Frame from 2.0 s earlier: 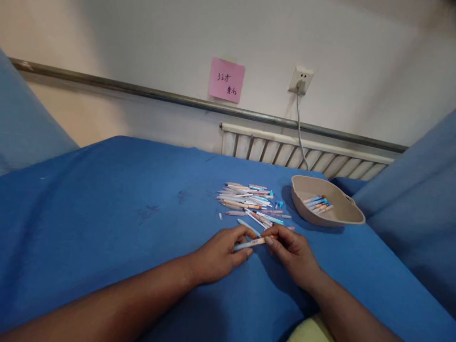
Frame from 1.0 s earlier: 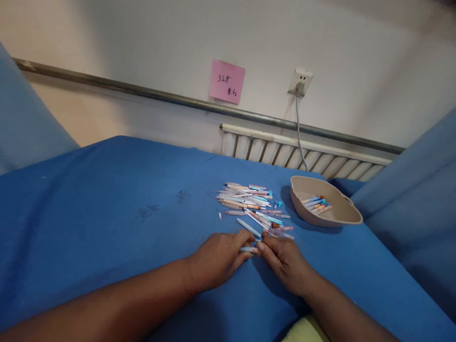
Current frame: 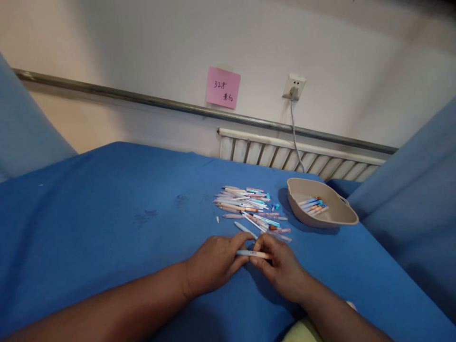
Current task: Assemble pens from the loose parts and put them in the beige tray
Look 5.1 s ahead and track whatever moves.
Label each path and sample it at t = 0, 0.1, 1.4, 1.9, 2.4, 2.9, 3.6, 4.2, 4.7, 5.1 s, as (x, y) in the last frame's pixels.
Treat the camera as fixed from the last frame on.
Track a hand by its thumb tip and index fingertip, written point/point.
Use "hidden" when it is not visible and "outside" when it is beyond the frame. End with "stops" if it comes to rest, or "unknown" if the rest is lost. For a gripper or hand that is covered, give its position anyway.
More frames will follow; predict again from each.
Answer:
blue and orange pen: (253, 254) (251, 254) (259, 243) (257, 241) (248, 236) (252, 239) (244, 234) (242, 243) (242, 246) (246, 236)
blue pen top: (275, 206) (275, 206) (275, 206) (275, 206) (275, 206) (275, 206) (275, 206) (277, 213) (279, 222) (282, 231)
left hand: (248, 261)/(254, 243) (248, 262)/(254, 243) (255, 253)/(253, 260) (259, 251)/(254, 253) (248, 241)/(246, 247) (248, 244)/(246, 252) (246, 238)/(247, 239) (244, 243)/(247, 246) (242, 247)/(253, 241) (245, 242)/(251, 242)
right hand: (250, 256)/(256, 258) (252, 255)/(257, 266) (253, 244)/(261, 250) (262, 236)/(266, 242) (267, 228)/(271, 241) (258, 236)/(261, 242) (276, 213)/(270, 217) (272, 208)/(270, 206) (274, 209)/(272, 208) (285, 230)/(282, 231)

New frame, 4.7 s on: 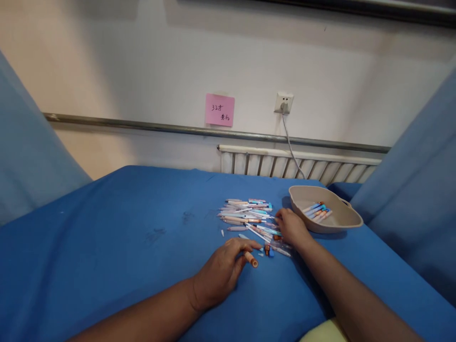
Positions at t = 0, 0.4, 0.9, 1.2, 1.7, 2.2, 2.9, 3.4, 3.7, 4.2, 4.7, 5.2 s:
blue and orange pen: (248, 256) (252, 247) (254, 248) (253, 249) (255, 254) (259, 260) (258, 256) (260, 255) (258, 249) (312, 187) (311, 202) (312, 202)
blue pen top: (282, 230) (284, 239) (277, 243) (277, 245) (278, 246) (277, 248) (277, 239) (281, 241) (278, 234) (334, 173) hidden hidden
left hand: (248, 257)/(258, 251) (251, 253)/(256, 253) (252, 253)/(256, 256) (252, 254)/(257, 254) (255, 261)/(259, 264) (262, 266)/(263, 278) (261, 262)/(260, 269) (262, 259)/(260, 270) (262, 255)/(261, 260) (317, 192)/(309, 195) (321, 200)/(316, 196) (323, 200)/(317, 197)
right hand: (278, 218)/(276, 217) (286, 238)/(285, 239) (285, 246)/(279, 248) (285, 246)/(277, 247) (279, 249)/(276, 246) (279, 245)/(274, 249) (282, 237)/(279, 244) (285, 235)/(284, 250) (297, 223)/(280, 236) (268, 237)/(265, 247) (269, 239)/(265, 241) (271, 242)/(265, 243)

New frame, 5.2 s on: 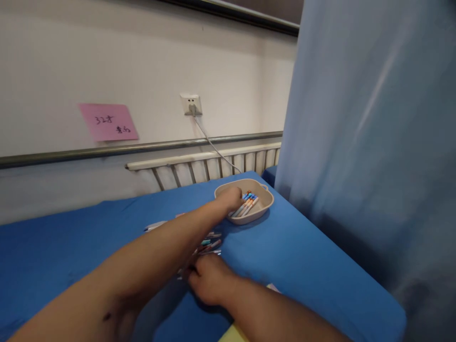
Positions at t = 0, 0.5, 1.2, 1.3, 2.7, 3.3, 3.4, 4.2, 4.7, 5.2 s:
light blue pen barrel: (165, 281) (165, 281) (170, 284) (169, 285) (153, 274) (147, 273) (147, 274) (140, 268) (147, 275) (149, 270)
white pen refill: (179, 264) (179, 264) (179, 264) (179, 264) (164, 271) (184, 258) (185, 258) (199, 242) (199, 245) (195, 248)
left hand: (246, 200)/(242, 198) (150, 287)/(154, 292) (157, 294)/(167, 282) (161, 296)/(169, 283) (149, 282)/(157, 273) (145, 279)/(156, 269) (146, 279)/(157, 271) (140, 275)/(151, 263) (148, 282)/(159, 272) (142, 281)/(156, 259)
right hand: (186, 275)/(184, 277) (206, 241)/(207, 255) (203, 267)/(201, 270) (197, 271)/(192, 273) (165, 280)/(174, 282) (190, 255)/(196, 262) (191, 255)/(196, 263) (201, 240)/(208, 241) (201, 239)/(207, 241) (196, 242)/(203, 245)

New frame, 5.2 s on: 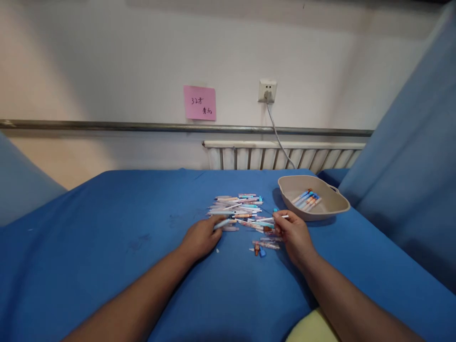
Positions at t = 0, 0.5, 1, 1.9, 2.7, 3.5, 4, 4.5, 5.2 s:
light blue pen barrel: (224, 223) (221, 230) (212, 227) (195, 220) (198, 221) (221, 227) (224, 230) stops
white pen refill: (271, 219) (270, 218) (271, 219) (271, 221) (265, 224) (261, 229) (261, 229) (260, 231) (245, 246)
peach pen barrel: hidden (230, 230) (230, 241) stops
left hand: (220, 230)/(227, 217) (222, 234)/(226, 233) unknown
right hand: (273, 214)/(275, 219) (273, 213)/(274, 218) (273, 213)/(274, 219) (271, 215)/(271, 220) (267, 219)/(268, 224) (267, 220)/(266, 228) (266, 219)/(265, 229) (265, 221)/(264, 231) (247, 250)/(237, 238)

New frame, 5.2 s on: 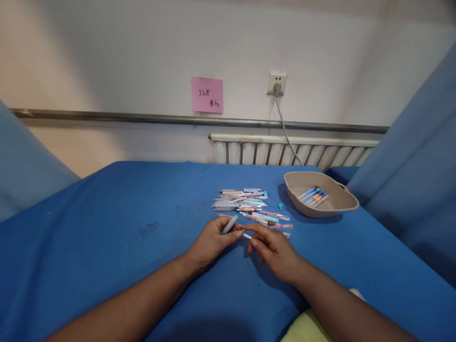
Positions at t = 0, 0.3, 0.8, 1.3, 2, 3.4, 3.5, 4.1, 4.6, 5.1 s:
light blue pen barrel: (230, 224) (231, 224) (230, 225) (240, 239) (254, 246) (244, 234) (245, 237) (248, 242) stops
white pen refill: (249, 237) (249, 234) (253, 233) (253, 241) (264, 239) (251, 226) (252, 229) (257, 237) hidden hidden
patterned translucent pen tube: (275, 239) (275, 239) (275, 239) (275, 239) (275, 239) (279, 215) (277, 217) (270, 231) stops
left hand: (246, 234)/(240, 233) (245, 234)/(241, 227) (234, 228)/(239, 229) (244, 245)/(248, 247) (259, 251)/(261, 254) (250, 237)/(253, 237) (252, 239)/(254, 240) (255, 249)/(259, 248) stops
right hand: (250, 241)/(241, 230) (254, 238)/(241, 228) (257, 236)/(244, 227) (257, 235)/(250, 238) (287, 203)/(268, 210) (280, 211)/(281, 215) (280, 213)/(280, 217) (264, 231)/(268, 233) stops

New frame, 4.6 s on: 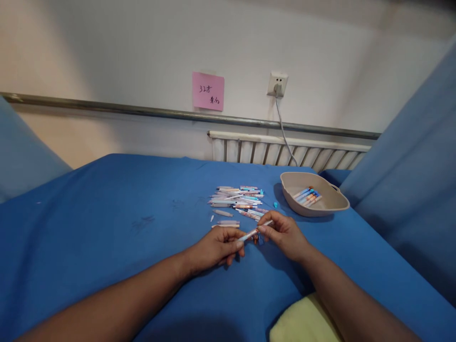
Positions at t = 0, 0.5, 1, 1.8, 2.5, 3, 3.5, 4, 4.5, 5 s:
light blue pen barrel: (243, 238) (243, 239) (240, 240) (236, 229) (238, 231) (238, 233) (235, 240) (234, 241) (232, 227) (232, 222)
patterned translucent pen tube: (263, 226) (263, 227) (261, 231) (270, 237) hidden hidden hidden hidden (280, 242) (280, 242)
patterned translucent pen tube: hidden hidden hidden hidden (266, 224) (259, 226) (258, 233) (259, 234) (277, 220) (269, 230)
left hand: (249, 243)/(252, 245) (249, 246)/(250, 244) (249, 244)/(251, 245) (242, 230)/(243, 231) (244, 234)/(245, 235) (242, 235)/(245, 238) (241, 246)/(247, 243) (244, 244)/(248, 248) (240, 228)/(240, 234) (238, 222)/(238, 227)
right hand: (258, 228)/(261, 230) (258, 230)/(260, 232) (257, 235)/(258, 235) (272, 229)/(273, 232) (270, 228)/(267, 226) (264, 227)/(262, 229) (258, 234)/(254, 238) (257, 236)/(255, 239) (273, 219)/(274, 224) (277, 218)/(275, 220)

